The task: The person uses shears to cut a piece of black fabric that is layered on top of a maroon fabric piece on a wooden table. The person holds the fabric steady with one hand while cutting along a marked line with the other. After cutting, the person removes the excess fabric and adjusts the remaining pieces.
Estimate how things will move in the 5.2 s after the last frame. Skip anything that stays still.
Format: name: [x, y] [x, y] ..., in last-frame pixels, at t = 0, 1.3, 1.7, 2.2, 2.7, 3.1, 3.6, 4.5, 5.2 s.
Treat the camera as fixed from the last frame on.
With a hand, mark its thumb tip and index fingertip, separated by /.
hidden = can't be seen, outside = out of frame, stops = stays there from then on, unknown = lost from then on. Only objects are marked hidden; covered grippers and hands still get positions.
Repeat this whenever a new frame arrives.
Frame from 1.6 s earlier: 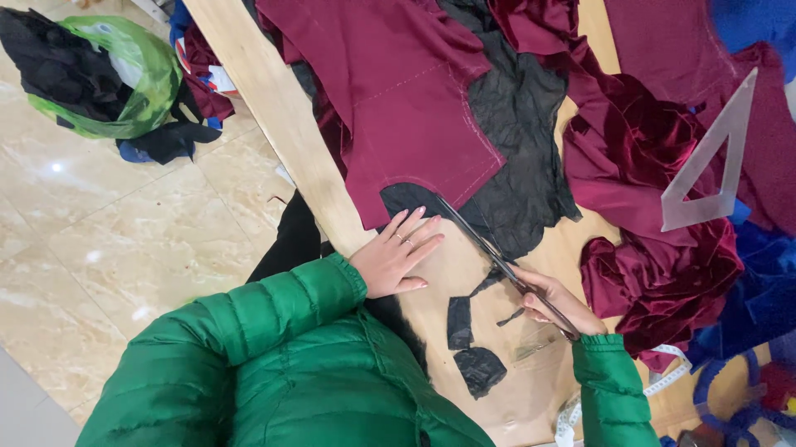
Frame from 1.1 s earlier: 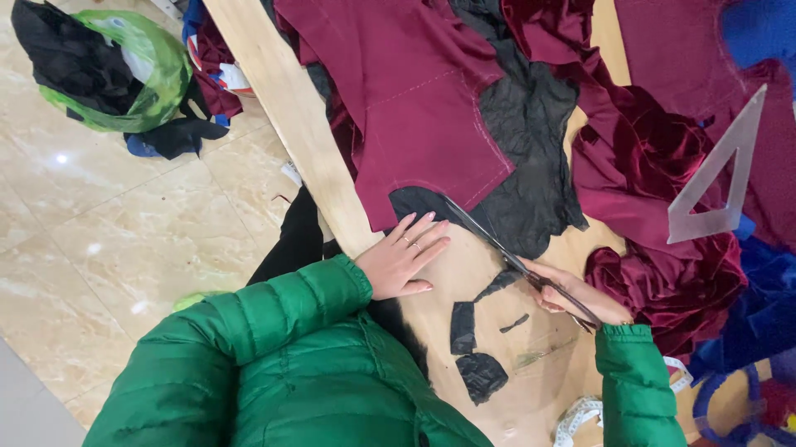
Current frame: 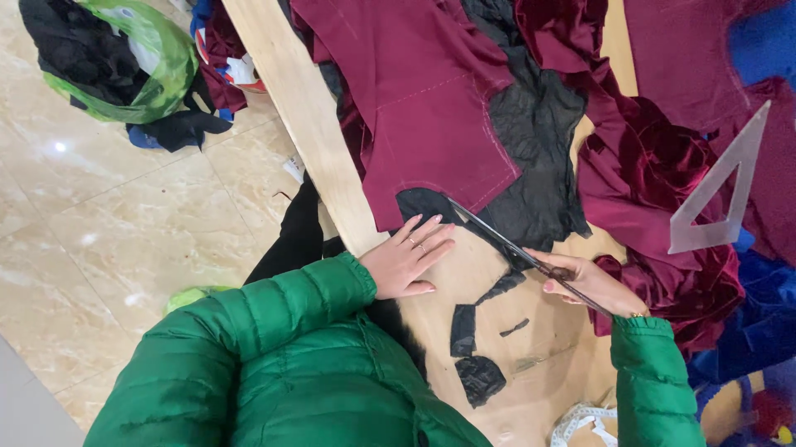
large tailor's shears: [529, 258] [443, 318] [429, 307] [429, 304] [431, 303] [429, 303] [427, 307] [415, 314] [312, 272]
chalk-marked maroon fabric piece: [420, 118] [420, 118] [420, 118] [420, 118] [420, 118] [423, 117] [424, 118] [412, 87] [407, 71]
black fabric panel: [424, 204] [424, 204] [424, 204] [424, 204] [424, 204] [425, 206] [383, 210] [384, 200] [372, 183]
left hand: [436, 286]/[455, 243] [383, 233]/[383, 223] [382, 236]/[379, 226] [382, 235]/[379, 225] [382, 235]/[382, 220] [395, 239]/[387, 216] [378, 216]/[379, 208] [379, 203]/[378, 196] [367, 180]/[372, 175]
right hand: [539, 289]/[527, 250] [472, 350]/[434, 345] [445, 338]/[427, 294] [441, 334]/[426, 292] [442, 323]/[425, 292] [440, 323]/[420, 294] [441, 330]/[420, 292] [429, 343]/[411, 303] [295, 314]/[294, 283]

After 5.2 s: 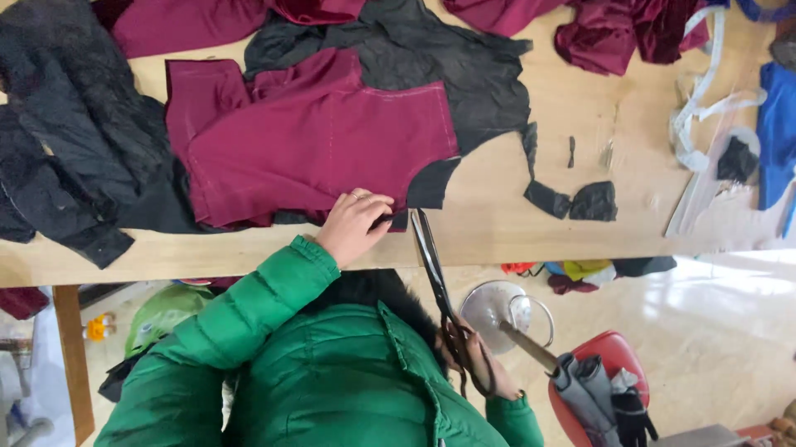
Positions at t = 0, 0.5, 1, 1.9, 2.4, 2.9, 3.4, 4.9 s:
large tailor's shears: [444, 304] [419, 305] [412, 296] [402, 294] [394, 284] [383, 279] [373, 269] [359, 238]
chalk-marked maroon fabric piece: [311, 143] [309, 149] [311, 147] [307, 139] [308, 136] [313, 126] [333, 120] [335, 113]
black fabric panel: [392, 219] [389, 218] [390, 213] [390, 210] [389, 200] [387, 193] [387, 187] [380, 177]
left hand: [389, 222]/[386, 216] [387, 218]/[388, 210] [388, 215]/[388, 206] [383, 211]/[387, 203] [378, 200]/[385, 192] [378, 188]/[383, 185] [380, 178]/[384, 180] [375, 166]/[381, 168]
right hand: [473, 336]/[444, 319] [434, 324]/[413, 298] [418, 317]/[406, 295] [410, 313]/[395, 291] [400, 306]/[385, 287] [388, 296]/[375, 273] [374, 284]/[365, 263] [357, 248]/[350, 229]

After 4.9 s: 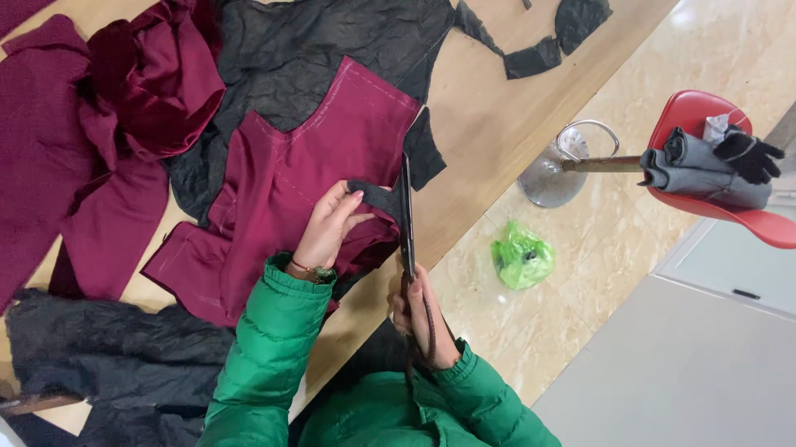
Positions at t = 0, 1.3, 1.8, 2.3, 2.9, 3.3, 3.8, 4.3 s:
large tailor's shears: [409, 263] [417, 255] [410, 259] [406, 253] [402, 254] [399, 254] [405, 253] [481, 212]
black fabric panel: [377, 197] [374, 196] [371, 197] [370, 196] [370, 196] [370, 197] [371, 199] [438, 201]
curved black fabric scrap: [424, 151] [424, 151] [424, 151] [424, 151] [424, 151] [424, 151] [435, 147] [468, 156]
left hand: [364, 194]/[370, 187] [360, 192]/[366, 187] [359, 191]/[365, 187] [356, 190]/[360, 184] [358, 189]/[362, 182] [359, 189]/[363, 182] [361, 191]/[366, 183] [392, 211]/[396, 203]
right hand: [417, 277]/[395, 259] [426, 265]/[402, 247] [418, 271]/[395, 250] [419, 268]/[395, 254] [404, 270]/[388, 254] [408, 268]/[385, 251] [419, 265]/[391, 250] [505, 219]/[469, 246]

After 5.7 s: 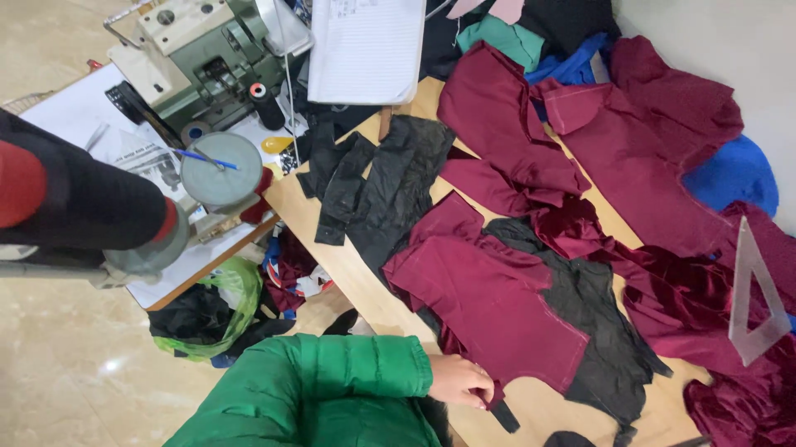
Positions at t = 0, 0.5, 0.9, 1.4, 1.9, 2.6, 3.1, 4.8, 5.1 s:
chalk-marked maroon fabric piece: [483, 304] [483, 304] [483, 304] [483, 304] [473, 281] [470, 267] [472, 262] [461, 259] [461, 259]
left hand: [481, 405]/[486, 400] [472, 365]/[476, 365] [454, 341]/[461, 341] [459, 343]/[463, 341] [543, 368]/[556, 360] [571, 350]/[577, 352] [575, 350]/[569, 346] [484, 367]/[491, 360] [452, 382]/[477, 377]

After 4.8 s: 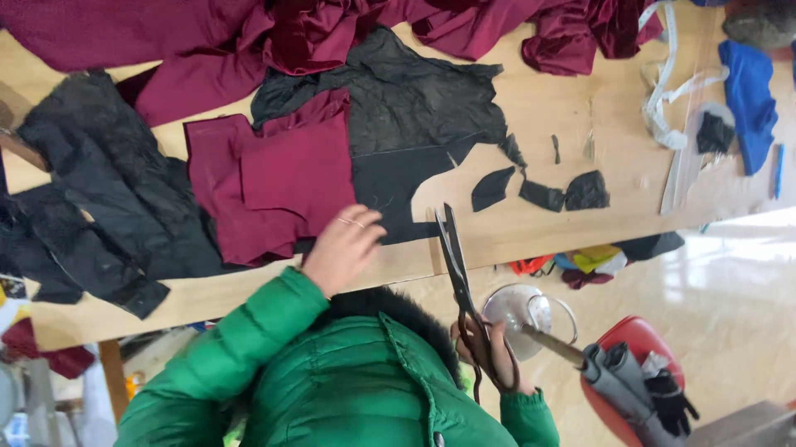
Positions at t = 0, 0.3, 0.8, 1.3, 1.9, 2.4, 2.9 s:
large tailor's shears: [464, 298] [436, 338] [417, 309] [421, 301] [419, 302] [430, 313] [408, 299]
left hand: [379, 242]/[379, 230] [381, 269]/[392, 244] [381, 266]/[389, 245] [381, 265]/[390, 246] [381, 265]/[392, 247] [378, 259]/[387, 244] [377, 253]/[381, 234]
right hand: [499, 319]/[452, 338] [475, 362]/[422, 359] [433, 331]/[408, 325] [424, 325]/[416, 300] [420, 328]/[414, 304] [443, 333]/[419, 322] [413, 329]/[411, 298]

